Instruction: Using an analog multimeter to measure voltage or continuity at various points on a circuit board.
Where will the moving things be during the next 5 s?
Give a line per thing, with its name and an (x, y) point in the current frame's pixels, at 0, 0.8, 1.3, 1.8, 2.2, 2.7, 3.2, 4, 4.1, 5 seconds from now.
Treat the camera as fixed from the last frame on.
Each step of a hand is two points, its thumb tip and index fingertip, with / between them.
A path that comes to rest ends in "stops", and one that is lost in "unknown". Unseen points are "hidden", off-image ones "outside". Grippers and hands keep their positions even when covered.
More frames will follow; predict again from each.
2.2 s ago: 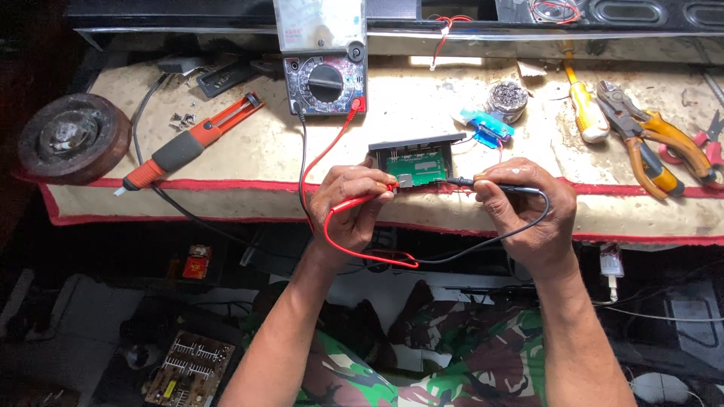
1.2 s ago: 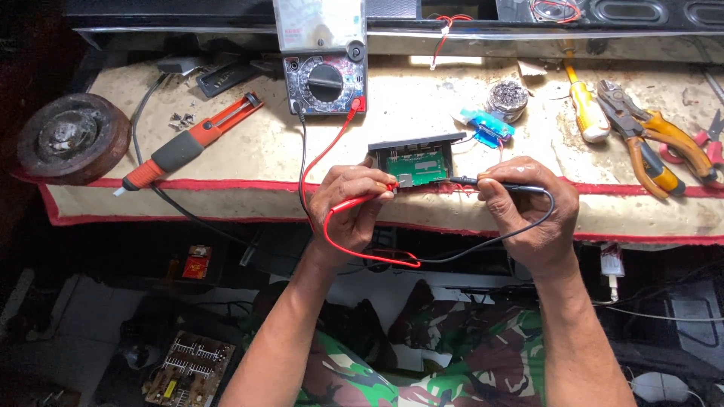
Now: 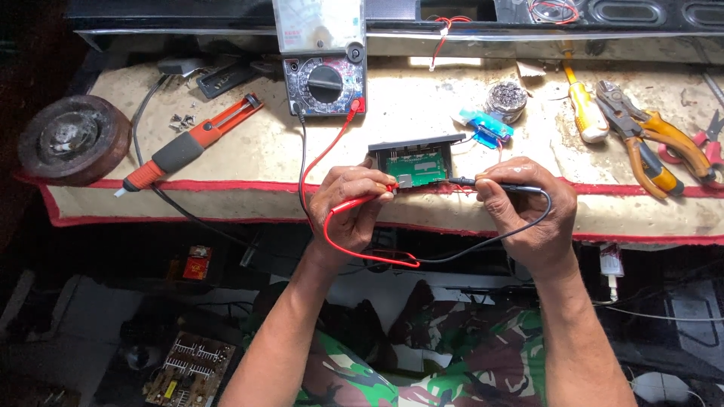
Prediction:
red multimeter probe: (359, 200) (359, 201) (359, 201) (358, 201) (358, 201) (359, 201) (359, 200) (360, 201) (359, 201) (379, 253)
black multimeter probe: (496, 185) (494, 186) (494, 187) (482, 181) (481, 183) (481, 183) (481, 182) (480, 183) (479, 183) (469, 233)
left hand: (394, 195)/(389, 192) (393, 196)/(390, 192) (393, 195)/(390, 193) (392, 195)/(389, 194) (392, 196)/(389, 193) (393, 195)/(390, 193) (393, 196)/(389, 194) (393, 197)/(389, 195) (393, 197)/(389, 195) (404, 259)/(402, 248)
right hand: (478, 182)/(483, 183) (477, 184)/(481, 183) (477, 185)/(480, 184) (471, 183)/(474, 178) (466, 182)/(467, 177) (466, 181)/(468, 177) (467, 182)/(468, 177) (467, 183)/(466, 178) (467, 181)/(467, 177) (460, 237)/(463, 230)

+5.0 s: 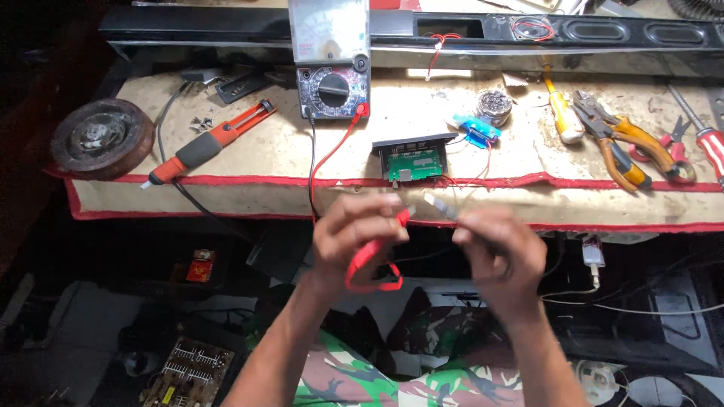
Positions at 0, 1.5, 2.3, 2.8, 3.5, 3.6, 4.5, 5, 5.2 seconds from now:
red multimeter probe: (382, 236) hidden hidden hidden hidden hidden (447, 301) (427, 301) (415, 293)
black multimeter probe: (462, 222) hidden hidden hidden hidden hidden hidden (444, 293) (408, 276)
left hand: (405, 241)/(403, 232) (332, 252)/(336, 252) (344, 263)/(346, 273) (311, 242)/(317, 247) (336, 248)/(346, 252) (339, 253)/(347, 258) (309, 261)/(315, 264) (310, 264)/(302, 251) (379, 308)/(386, 288)
right hand: (454, 225)/(457, 219) (368, 312)/(367, 297) (345, 292)/(347, 290) (401, 315)/(404, 319) (375, 296)/(347, 324) (378, 281)/(336, 297) (439, 311)/(446, 309) (414, 330)/(430, 318) (407, 331)/(420, 310)

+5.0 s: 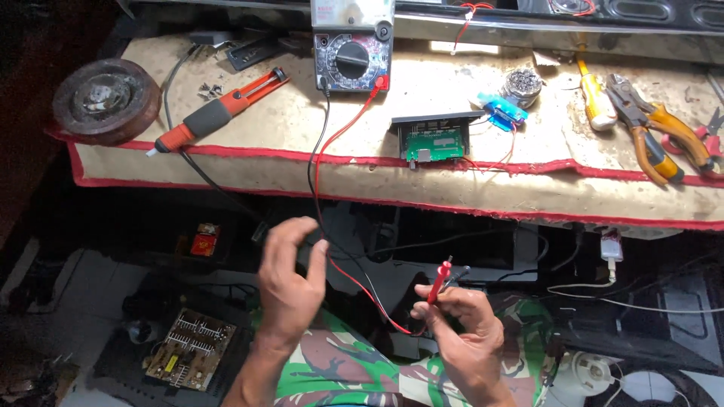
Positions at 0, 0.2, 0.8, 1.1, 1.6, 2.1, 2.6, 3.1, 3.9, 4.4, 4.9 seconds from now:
red multimeter probe: (438, 284) (427, 275) (405, 298) (400, 299) (392, 303) (384, 338) (393, 350) (569, 176) (530, 143) (524, 141) (504, 147)
black multimeter probe: (456, 277) (420, 258) (407, 287) (396, 278) (388, 250) (383, 241) (350, 213) (375, 161) (383, 162) stops
left hand: (319, 240)/(313, 226) (391, 287)/(399, 268) (399, 287)/(412, 281) (388, 270)/(397, 264) (381, 253)/(397, 235) (380, 243)/(395, 221) (350, 223)/(358, 207) (398, 163)/(399, 151) (412, 161)/(411, 155) stops
right hand: (423, 312)/(440, 300) (416, 313)/(431, 293) (409, 333)/(414, 297) (407, 335)/(421, 293) (403, 328)/(430, 290) (395, 333)/(386, 320) (384, 356)/(380, 349) (529, 191)/(566, 175) (534, 136)/(516, 133) (514, 138)/(509, 139) (495, 144)/(493, 144)

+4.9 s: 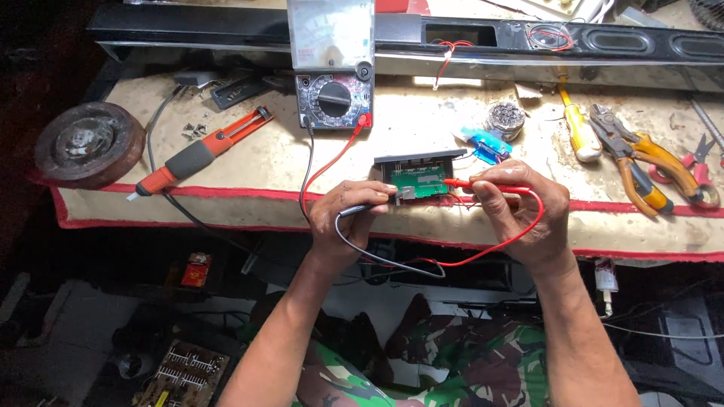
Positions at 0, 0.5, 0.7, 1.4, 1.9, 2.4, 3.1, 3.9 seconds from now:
black multimeter probe: (361, 208) (361, 208) (362, 207) (396, 212) stops
left hand: (393, 203)/(392, 200) (393, 203)/(393, 198) (390, 204)/(392, 199) (426, 212)/(424, 205) stops

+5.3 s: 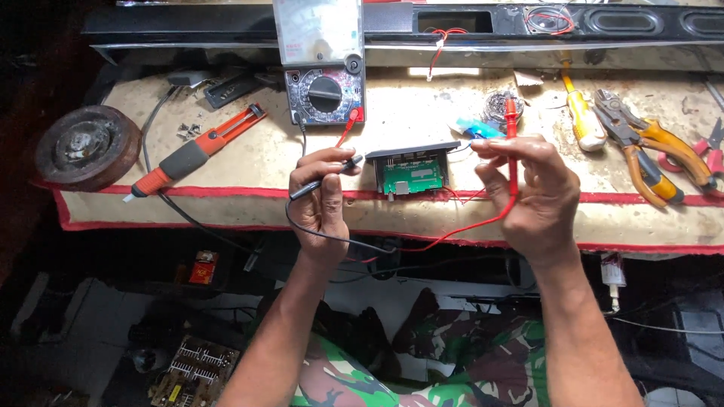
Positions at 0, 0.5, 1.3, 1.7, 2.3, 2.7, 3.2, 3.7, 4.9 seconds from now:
red multimeter probe: (511, 141) (488, 141) (519, 166) (501, 174) stops
black multimeter probe: (324, 179) (341, 174) (354, 196) (359, 201) (369, 200) (374, 201) (371, 200) (385, 208) (386, 205)
left hand: (327, 176)/(339, 170) (355, 163)/(359, 153) (374, 199)/(373, 188) (382, 202)/(378, 192) (394, 200)/(392, 190) (396, 202)/(392, 192) (394, 205)/(391, 193) (410, 208)/(401, 196) (407, 207)/(396, 194)
right hand: (471, 165)/(488, 146) (455, 162)/(461, 141) (521, 168)/(507, 154) (498, 177)/(485, 168) stops

